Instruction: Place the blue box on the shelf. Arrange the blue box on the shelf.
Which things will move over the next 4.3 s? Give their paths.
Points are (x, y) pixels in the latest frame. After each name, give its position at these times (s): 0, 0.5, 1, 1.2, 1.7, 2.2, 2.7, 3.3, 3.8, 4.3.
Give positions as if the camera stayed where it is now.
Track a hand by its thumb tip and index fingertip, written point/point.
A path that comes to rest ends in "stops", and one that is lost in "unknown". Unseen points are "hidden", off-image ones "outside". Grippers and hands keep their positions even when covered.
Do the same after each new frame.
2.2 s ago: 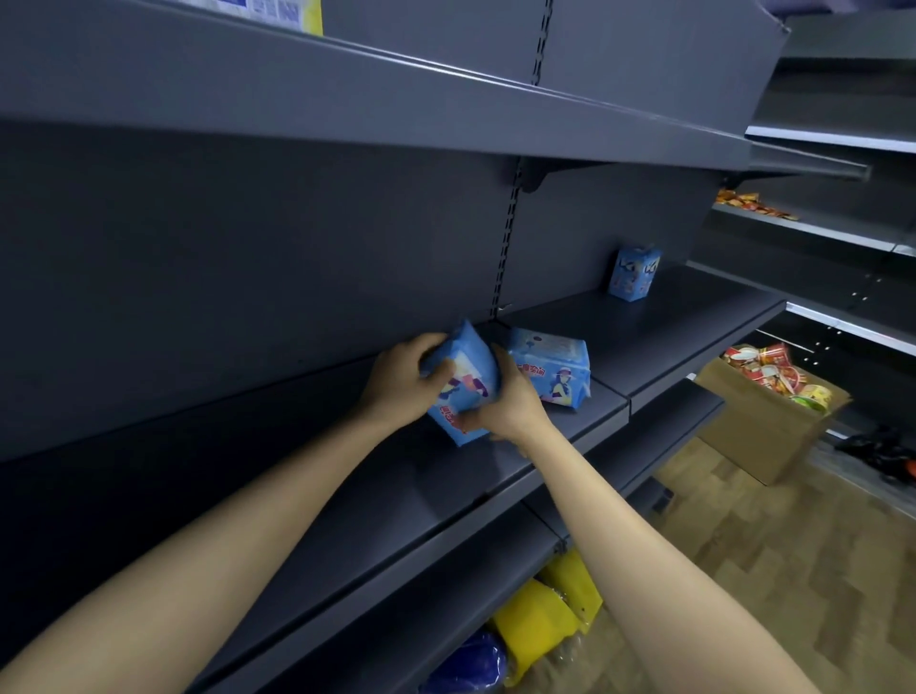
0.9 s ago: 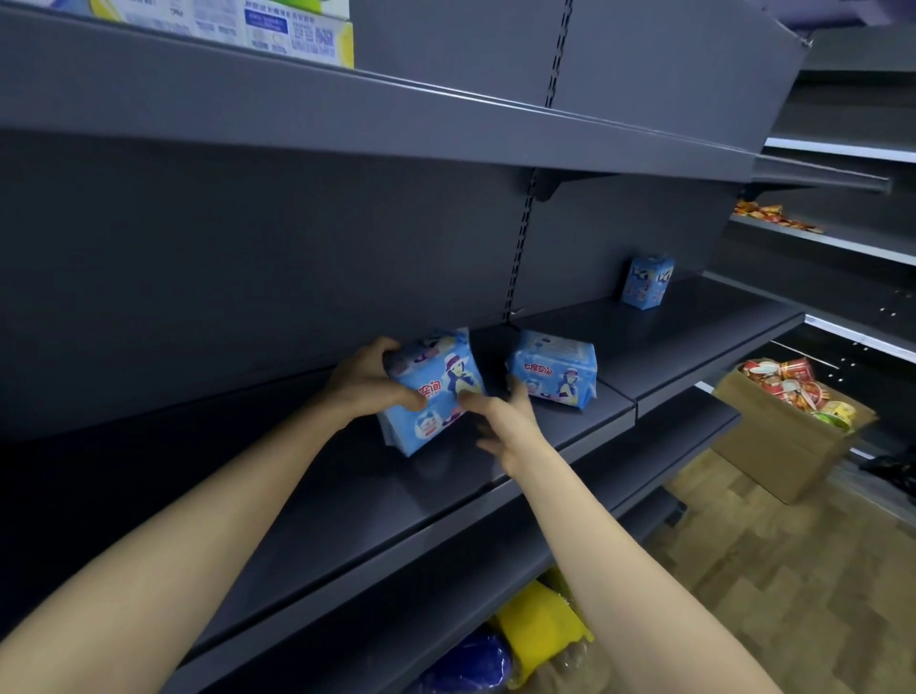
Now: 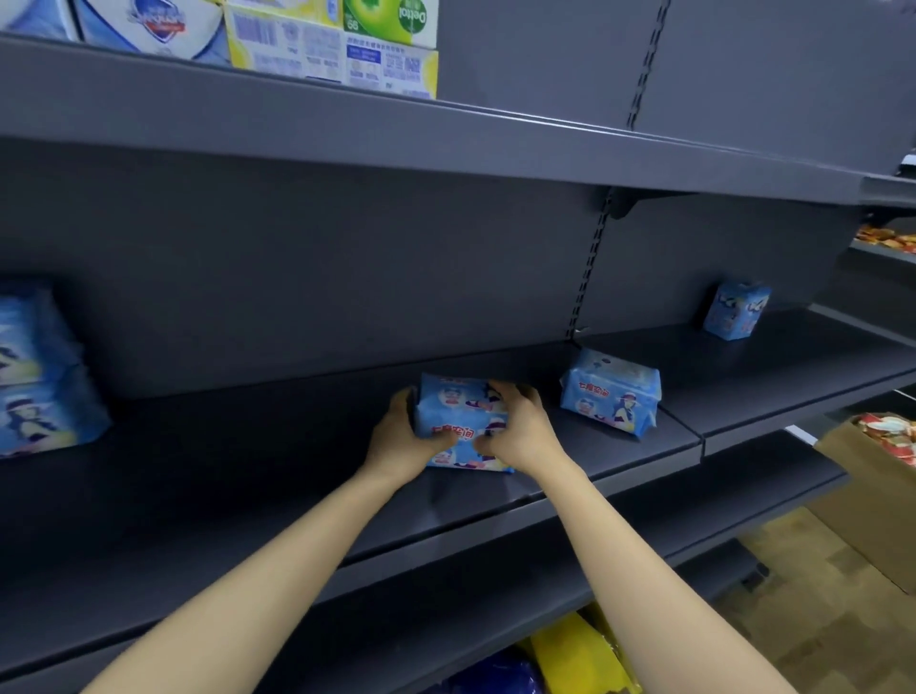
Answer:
blue sanitary pad pack: (464, 424) (357, 407) (142, 441) (53, 460) outside outside outside outside outside outside
left hand: (456, 432)/(419, 387) (345, 406)/(324, 374) (105, 442)/(77, 401) (2, 465)/outside outside outside outside outside (232, 494)/(258, 445) (447, 465)/(455, 432)
right hand: (477, 440)/(489, 378) (366, 421)/(373, 353) (132, 460)/(147, 375) (32, 480)/(50, 391) outside outside outside (43, 475)/(76, 401) (275, 498)/(306, 445) (489, 470)/(508, 425)

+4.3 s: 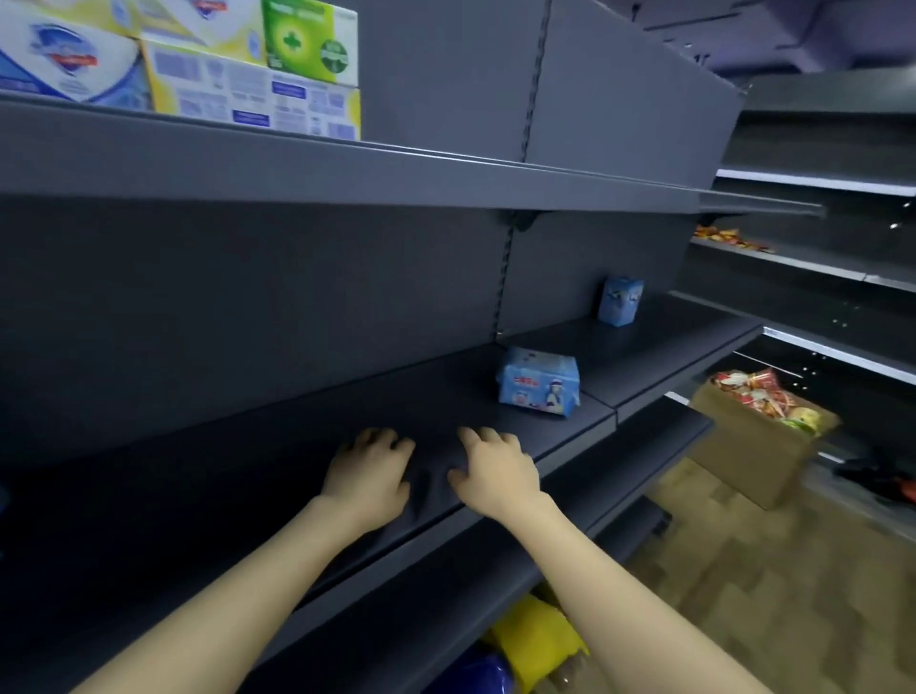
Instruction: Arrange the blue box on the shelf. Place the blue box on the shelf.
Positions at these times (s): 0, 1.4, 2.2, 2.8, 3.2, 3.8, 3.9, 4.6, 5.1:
blue sanitary pad pack: (540, 382) (540, 378) (550, 377) (533, 386) (467, 388) (313, 447) (284, 465) outside outside
left hand: (410, 470)/(411, 439) (516, 397)/(504, 365) (531, 402)/(527, 346) (512, 417)/(508, 352) (472, 411)/(428, 362) (332, 474)/(276, 415) (306, 492)/(244, 432) outside outside
right hand: (450, 467)/(459, 423) (560, 401)/(572, 376) (554, 412)/(568, 356) (549, 409)/(545, 369) (481, 406)/(470, 354) (335, 461)/(313, 395) (307, 480)/(285, 409) outside outside

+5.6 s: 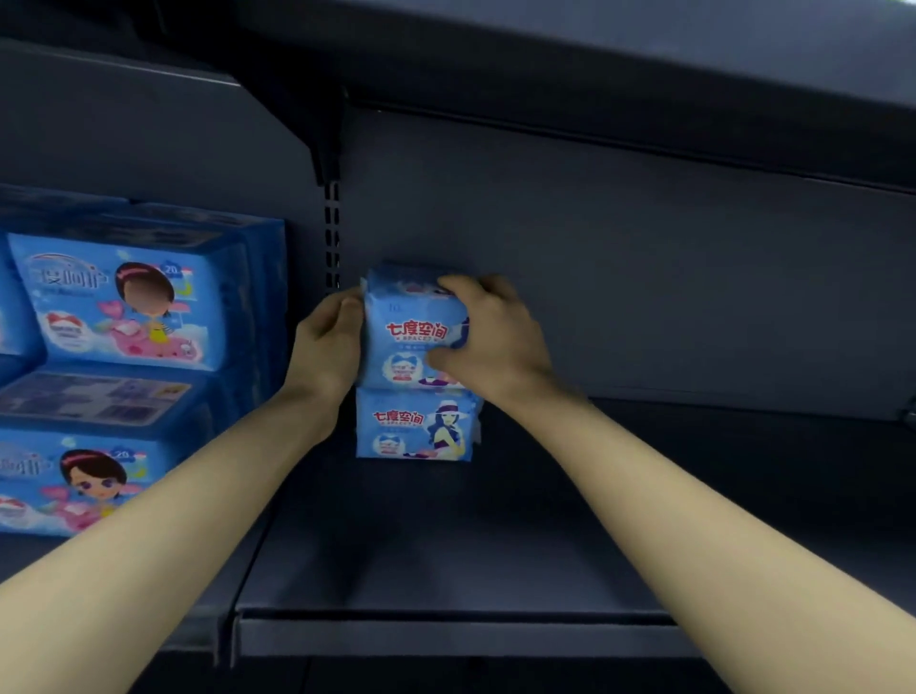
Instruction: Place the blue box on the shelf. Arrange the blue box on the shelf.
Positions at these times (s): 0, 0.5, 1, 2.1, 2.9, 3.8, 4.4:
blue sanitary pad pack: (415, 335) (406, 337) (411, 339) (418, 335) (440, 339) hidden hidden
left hand: (350, 294)/(380, 293) (348, 308)/(373, 313) (358, 317)/(386, 323) (337, 331)/(341, 313) (718, 582)/(714, 517) outside outside
right hand: (426, 348)/(437, 274) (421, 342)/(430, 276) (428, 342)/(437, 279) (452, 348)/(469, 271) (786, 601)/(780, 545) outside outside

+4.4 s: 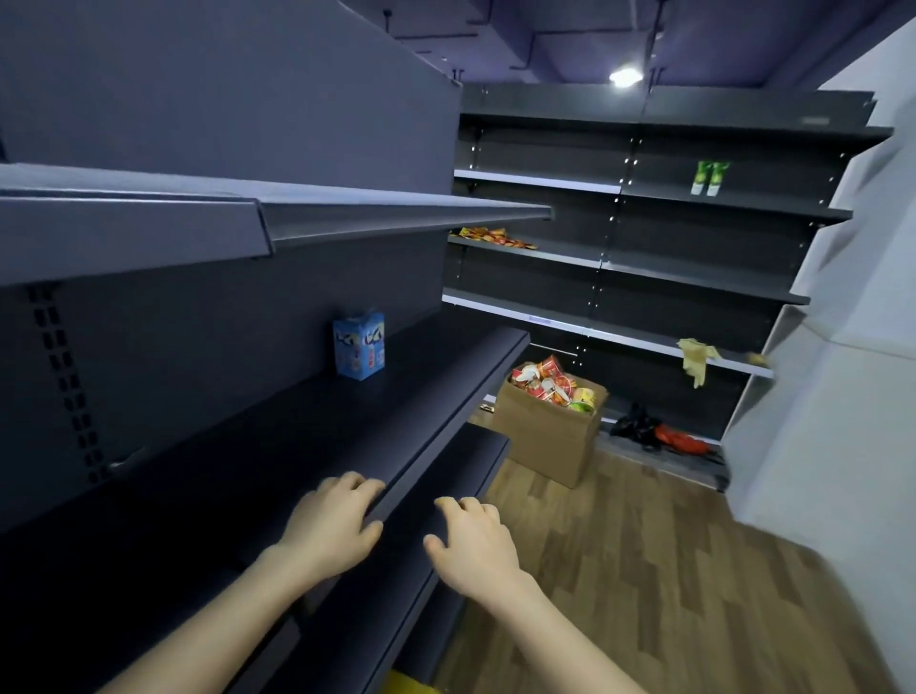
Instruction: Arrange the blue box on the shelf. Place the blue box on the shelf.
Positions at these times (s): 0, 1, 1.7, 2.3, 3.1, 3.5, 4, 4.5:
blue sanitary pad pack: (359, 345) (359, 345) (362, 340) (372, 345) (326, 381) (262, 428) (191, 490) (99, 602)
left hand: (386, 510)/(388, 469) (380, 388)/(369, 369) (354, 387)/(339, 369) (384, 386)/(335, 359) (326, 392)/(273, 370) (259, 448)/(177, 399) (175, 521)/(93, 469) (109, 617)/outside
right hand: (428, 527)/(437, 492) (395, 381)/(398, 368) (354, 360)/(379, 338) (362, 357)/(382, 339) (357, 376)/(356, 376) (302, 430)/(297, 373) (231, 491)/(203, 426) (142, 608)/(69, 528)

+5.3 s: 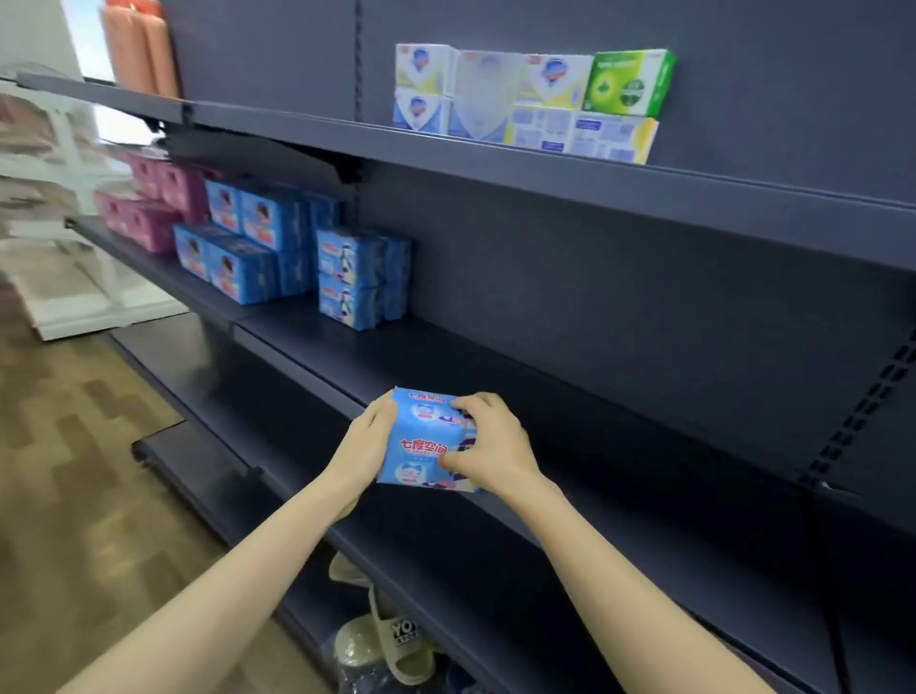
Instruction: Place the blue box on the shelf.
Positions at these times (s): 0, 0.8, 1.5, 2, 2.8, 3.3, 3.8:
blue sanitary pad pack: (428, 439) (199, 370) (284, 297) (308, 297) (315, 305) (319, 306) (308, 300)
left hand: (395, 397)/(414, 391) (157, 333)/(177, 337) (264, 268)/(275, 274) (285, 300)/(310, 268) (300, 312)/(317, 276) (306, 316)/(327, 277) (291, 300)/(309, 270)
right hand: (438, 456)/(449, 399) (201, 374)/(220, 338) (286, 297)/(304, 279) (310, 304)/(329, 289) (317, 318)/(335, 289) (319, 317)/(334, 288) (312, 309)/(330, 283)

